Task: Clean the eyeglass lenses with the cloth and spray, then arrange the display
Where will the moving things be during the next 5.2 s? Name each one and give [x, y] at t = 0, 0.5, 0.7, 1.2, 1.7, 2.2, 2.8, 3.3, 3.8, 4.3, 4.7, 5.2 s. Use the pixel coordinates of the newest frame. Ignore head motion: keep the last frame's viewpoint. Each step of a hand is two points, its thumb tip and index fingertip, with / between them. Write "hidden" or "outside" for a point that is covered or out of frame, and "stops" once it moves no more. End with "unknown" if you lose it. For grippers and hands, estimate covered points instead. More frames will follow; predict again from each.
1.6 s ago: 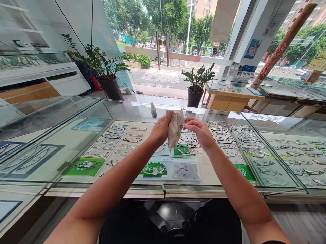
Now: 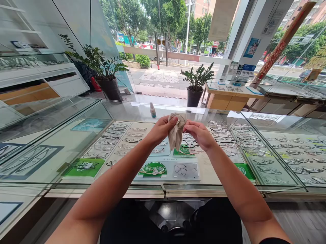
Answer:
thin metal-framed eyeglasses: [179, 121] [178, 123] [179, 122] [178, 122] [190, 113] [190, 114] [188, 123] [196, 92] [191, 69] [191, 73] [196, 74] [196, 75]
beige cleaning cloth: [175, 133] [173, 134] [174, 134] [172, 133] [164, 126] [157, 137] stops
left hand: [179, 117]/[179, 125] [180, 115]/[176, 128] [177, 114]/[177, 125] [180, 115]/[175, 128] [167, 107]/[163, 120] [170, 118]/[169, 111] [187, 130]/[182, 114] [191, 108]/[179, 82] [188, 80]/[164, 58] [187, 83]/[166, 60] [185, 83]/[173, 64] [185, 85]/[175, 66]
right hand: [183, 126]/[185, 131] [177, 131]/[178, 137] [182, 126]/[182, 132] [176, 131]/[177, 136] [193, 117]/[193, 122] [194, 117]/[195, 122] [191, 127]/[192, 132] [216, 85]/[208, 90] [205, 89]/[219, 61] [208, 86]/[218, 60] [209, 86]/[217, 63] [209, 87]/[218, 66]

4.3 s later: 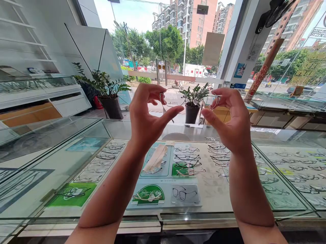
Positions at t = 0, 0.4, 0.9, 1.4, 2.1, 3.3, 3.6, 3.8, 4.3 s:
left hand: [184, 109]/[166, 91] [183, 109]/[172, 93] [182, 111]/[173, 94] [186, 115]/[174, 96] [187, 116]/[175, 97] [189, 117]/[176, 99] [188, 115]/[176, 96] [185, 114]/[174, 94] [182, 113]/[171, 94]
right hand: [202, 111]/[210, 90] [204, 111]/[209, 93] [204, 112]/[210, 94] [205, 112]/[208, 96] [203, 113]/[206, 99] [202, 114]/[205, 102] [202, 114]/[207, 100] [201, 112]/[208, 97] [197, 112]/[204, 94]

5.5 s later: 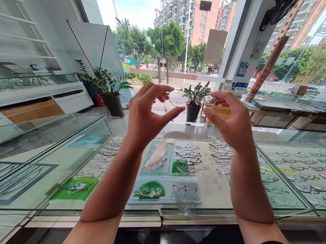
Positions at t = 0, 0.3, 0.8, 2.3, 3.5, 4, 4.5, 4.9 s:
thin metal-framed eyeglasses: [191, 100] [191, 99] [191, 100] [188, 94] [189, 96] [191, 97] [194, 105] [192, 106]
left hand: [187, 111]/[176, 93] [188, 112]/[176, 92] [187, 111]/[176, 93] [185, 103]/[171, 83] [187, 106]/[171, 84] [189, 107]/[173, 87] [193, 113]/[182, 91] [193, 115]/[188, 88]
right hand: [204, 110]/[208, 96] [204, 109]/[208, 96] [204, 109]/[209, 95] [198, 106]/[203, 89] [216, 96]/[206, 92] [217, 95]/[210, 93] [204, 104]/[199, 104] [198, 110]/[196, 111]

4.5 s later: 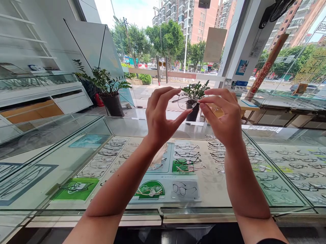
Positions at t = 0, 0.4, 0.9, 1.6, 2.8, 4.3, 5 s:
thin metal-framed eyeglasses: [193, 104] [191, 105] [191, 105] [186, 102] [259, 152] hidden hidden
white display case drawer: [214, 218] [214, 218] [214, 218] [214, 218] [214, 218] [208, 216] [223, 231]
left hand: [191, 112]/[180, 91] [191, 114]/[186, 87] [185, 105]/[173, 81] [189, 107]/[185, 109] [191, 137]/[189, 136] [163, 176]/[159, 166] outside/[209, 243]
right hand: [202, 103]/[198, 103] [196, 109]/[194, 111] [195, 107]/[193, 109] [189, 111]/[182, 110] [266, 121]/[262, 140] [230, 220]/[231, 228] [284, 182]/[279, 177]

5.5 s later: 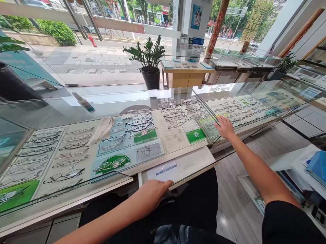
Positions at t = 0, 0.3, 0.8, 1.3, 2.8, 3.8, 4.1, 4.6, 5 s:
thin metal-framed eyeglasses: hidden hidden hidden hidden hidden hidden [199, 112] [198, 115] [204, 121]
white display case drawer: [177, 169] [179, 172] [178, 176] [179, 185] stops
left hand: [163, 191]/[171, 189] [166, 200]/[173, 197] [174, 209]/[175, 202] [219, 156]/[220, 152] [229, 172]/[228, 163] [168, 137]/[166, 140] stops
right hand: [215, 123]/[216, 117] [215, 123]/[216, 117] [215, 121]/[219, 117] [219, 116]/[224, 113] [222, 124]/[227, 122] [208, 116]/[206, 114] [203, 114]/[200, 115] [202, 116]/[201, 117] [207, 121]/[206, 124]

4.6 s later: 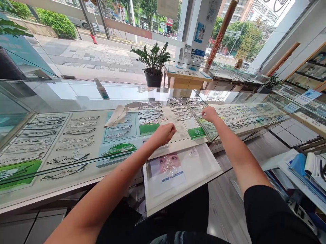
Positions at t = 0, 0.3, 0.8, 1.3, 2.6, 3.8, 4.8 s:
thin metal-framed eyeglasses: [200, 115] [205, 120] [197, 156] [198, 131] [198, 132] hidden [196, 130]
right hand: [203, 116]/[202, 117] [208, 120]/[207, 123] [204, 156]/[202, 158] [199, 132]/[199, 133] [201, 133]/[198, 132] unknown

